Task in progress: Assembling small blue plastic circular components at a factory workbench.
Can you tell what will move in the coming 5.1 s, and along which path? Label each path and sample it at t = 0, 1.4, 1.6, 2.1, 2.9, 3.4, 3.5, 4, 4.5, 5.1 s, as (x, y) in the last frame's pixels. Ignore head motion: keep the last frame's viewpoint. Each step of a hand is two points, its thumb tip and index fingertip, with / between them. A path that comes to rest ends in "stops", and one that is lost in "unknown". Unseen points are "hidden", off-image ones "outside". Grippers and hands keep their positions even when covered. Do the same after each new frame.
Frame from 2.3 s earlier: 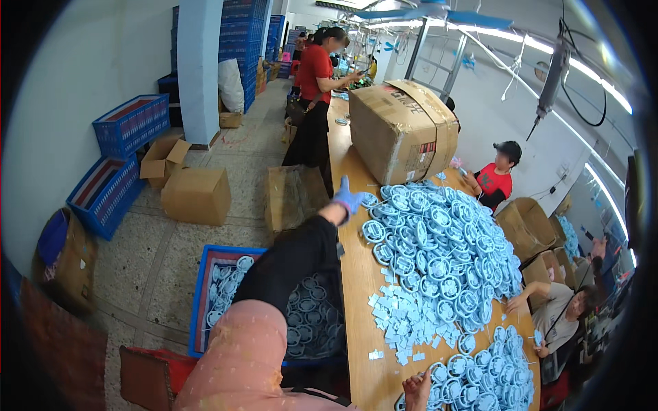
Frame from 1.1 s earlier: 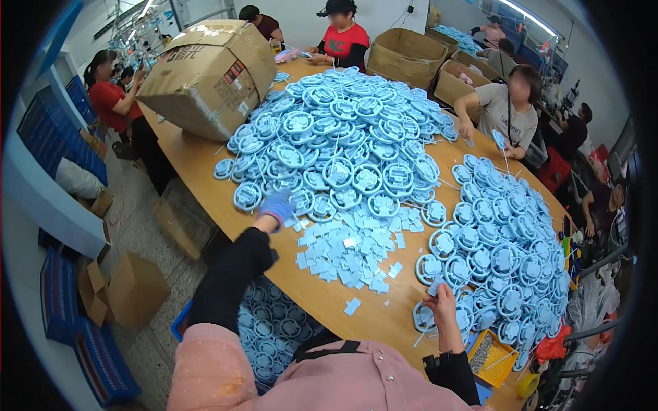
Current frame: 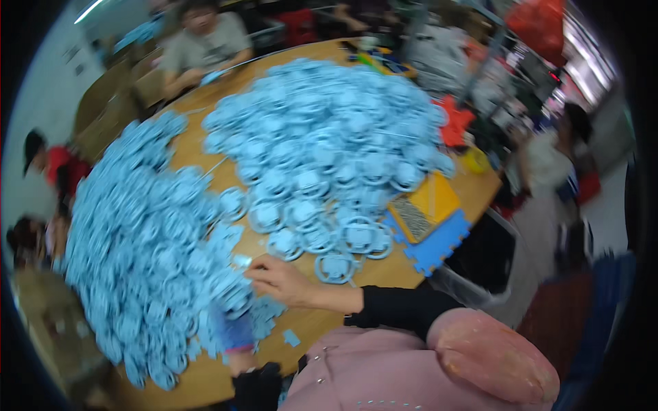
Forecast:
blue plastic wheel with stick: (231, 293) (265, 275) (271, 270) hidden hidden hidden hidden hidden hidden hidden
small blue cover plate: (242, 262) (269, 276) (273, 271) hidden hidden hidden hidden hidden hidden hidden
blue plastic wheel with stick: hidden (194, 266) (194, 266) (190, 259) (176, 309) (205, 344) (215, 341) (220, 351) (207, 346) (202, 362)
blue plastic wheel with stick: hidden (154, 268) (154, 268) (154, 268) (154, 268) (154, 268) (154, 268) (154, 268) (194, 286) (206, 288)
blue plastic wheel with stick: (232, 202) (232, 202) (232, 202) (232, 202) (232, 222) hidden hidden hidden hidden hidden
left hand: (211, 300)/(221, 286) (275, 280)/(254, 270) (277, 276)/(255, 263) (228, 263)/(201, 249) (173, 314)/(171, 304) (199, 356)/(205, 338) (207, 354)/(216, 336) (213, 366)/(220, 347) (198, 359)/(202, 342) (201, 376)/(203, 357)
right hand: (259, 283)/(251, 271) (280, 272)/(279, 260) (284, 267)/(284, 258) (256, 220)/(256, 207) (230, 224)/(219, 201) (281, 123)/(278, 106) (244, 146)/(240, 129) (203, 191)/(210, 178) (210, 263)/(214, 250) (236, 262)/(234, 258)

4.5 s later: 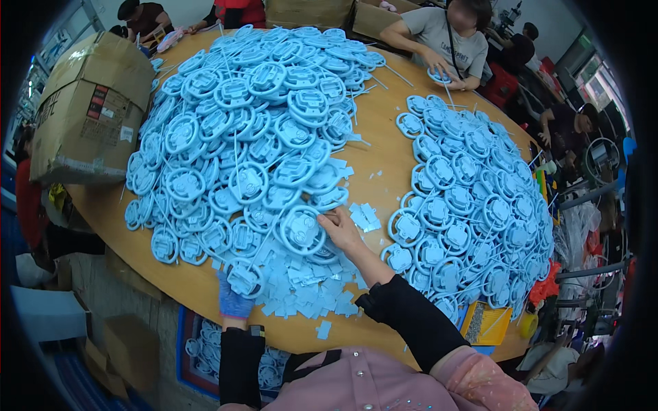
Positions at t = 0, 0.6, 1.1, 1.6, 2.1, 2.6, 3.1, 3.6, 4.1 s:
blue plastic wheel with stick: (245, 277) (231, 292) (297, 316) (325, 290) (320, 294) (333, 291) (344, 294) (415, 266) hidden
small blue cover plate: hidden hidden (353, 240) (335, 269) (345, 281) (336, 273) (342, 282) (411, 259) hidden
left hand: (215, 272)/(234, 262) (207, 293)/(226, 278) (277, 302)/(289, 284) (314, 277)/(320, 258) (305, 279)/(308, 263) (346, 290)/(329, 262) (352, 296)/(329, 262) (344, 289)/(326, 252) (310, 233)/(301, 205)
right hand: (320, 215)/(327, 204) (356, 242)/(353, 235) (349, 243)/(354, 236) (343, 279)/(346, 272) (351, 275)/(352, 272) (350, 276)/(355, 270) (355, 281)/(353, 267) (425, 258)/(428, 256) (364, 261)/(366, 252)

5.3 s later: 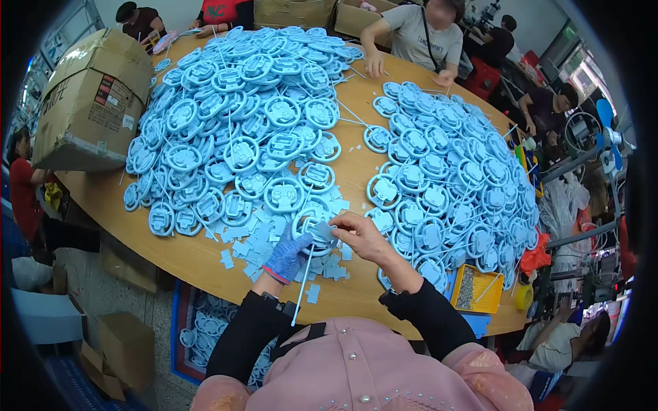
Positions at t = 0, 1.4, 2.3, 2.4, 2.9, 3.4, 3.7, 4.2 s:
blue plastic wheel with stick: (315, 230) (362, 205) hidden hidden hidden hidden hidden hidden
small blue cover plate: (323, 230) (361, 207) hidden hidden hidden hidden hidden hidden
blue plastic wheel with stick: hidden hidden (287, 192) (286, 192) (254, 189) (307, 236) (319, 238) (324, 232)
small blue cover plate: hidden hidden (340, 204) (336, 206) (346, 207) (314, 247) (325, 243) (325, 233)
left hand: (310, 235)/(309, 217) (365, 200)/(363, 192) (310, 212)/(298, 186) (303, 212)/(297, 186) (257, 198)/(255, 188) (301, 249)/(305, 225) (326, 250)/(317, 225) (329, 240)/(320, 222)
right hand: (334, 231)/(331, 226) (370, 212)/(369, 200) (341, 208)/(344, 192) (337, 212)/(338, 197) (351, 217)/(353, 215) (326, 248)/(320, 237) (329, 249)/(333, 240) (340, 233)/(341, 222)

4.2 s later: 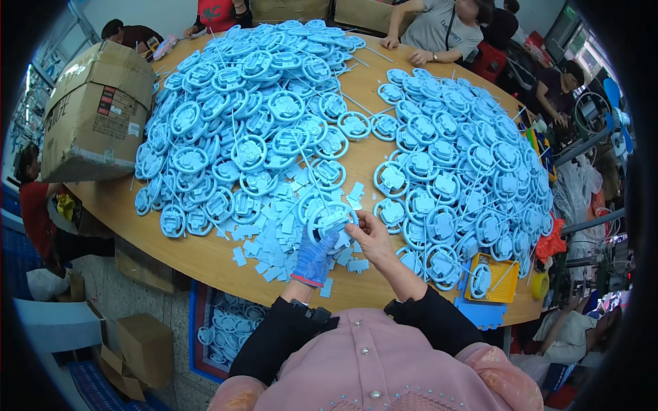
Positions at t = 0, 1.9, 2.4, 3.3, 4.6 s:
blue plastic wheel with stick: (480, 281) (480, 281) (469, 246) hidden hidden
heap of small blue cover plates: (278, 231) (278, 231) (278, 231) (296, 248) (303, 258)
left hand: (336, 232)/(327, 215) (347, 234)/(342, 220) (337, 240)/(331, 225) (346, 238)/(338, 201) (295, 247)/(275, 219)
right hand: (347, 225)/(349, 213) (358, 228)/(360, 227) (467, 252)/(476, 238) (493, 123)/(499, 116) (389, 127)/(388, 117)

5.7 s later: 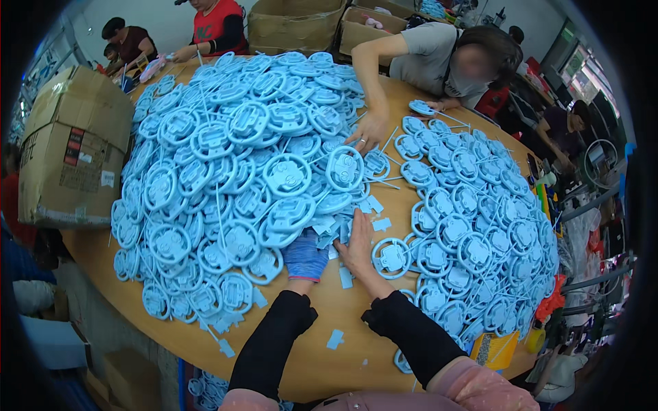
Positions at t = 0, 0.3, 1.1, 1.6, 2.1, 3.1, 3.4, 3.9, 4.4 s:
blue plastic wheel with stick: hidden hidden hidden hidden hidden (282, 288) (313, 342) (344, 349) (350, 333)
small blue cover plate: hidden hidden hidden hidden hidden (350, 322) (323, 335) (348, 349) (355, 337)
heap of small blue cover plates: (334, 226) (356, 205) (352, 200) (355, 231) stops
left hand: (325, 243)/(312, 223) (333, 213)/(321, 199) (361, 188)/(354, 186) (272, 238)/(285, 231) (294, 316)/(297, 309) (275, 293)/(275, 280) (308, 360)/(310, 330) (334, 356)/(336, 334) (352, 349)/(338, 320)
right hand: (336, 240)/(358, 210) (344, 208)/(363, 180) (371, 259)/(374, 234) (333, 331)/(330, 312) (346, 335)/(341, 330) (359, 323)/(355, 318) (336, 329)/(333, 323) (360, 344)/(362, 339) (367, 331)/(364, 321)

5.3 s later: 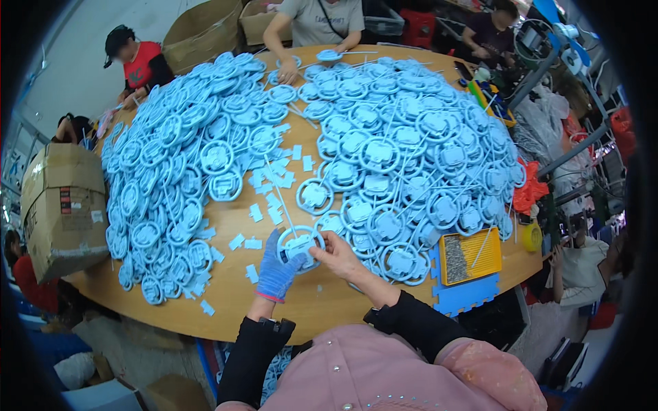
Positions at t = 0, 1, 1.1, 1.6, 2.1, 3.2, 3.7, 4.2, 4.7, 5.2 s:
blue plastic wheel with stick: (225, 186) (226, 175) (210, 180) (224, 262) hidden (298, 260) (304, 252) hidden hidden hidden
small blue cover plate: hidden hidden hidden (294, 179) (297, 246) hidden (308, 252) hidden hidden hidden
blue plastic wheel with stick: hidden hidden hidden (227, 181) (227, 181) (227, 181) (227, 181) (227, 181) (228, 159) (267, 204)
left hand: (304, 255)/(279, 229) (236, 185)/(219, 167) (217, 186)/(207, 178) (226, 269)/(219, 262) (259, 279)/(244, 264) (304, 257)/(303, 239) (313, 259)/(292, 238) (270, 266)/(244, 250) (244, 170)/(232, 143) (256, 199)/(264, 192)
right hand: (314, 245)/(316, 240) (261, 181)/(271, 157) (241, 191)/(247, 168) (299, 184)/(298, 175) (300, 244)/(301, 243) (305, 255)/(312, 236) (313, 250)/(315, 238) (332, 209)/(331, 201) (286, 223)/(286, 210) (292, 212)/(289, 211)

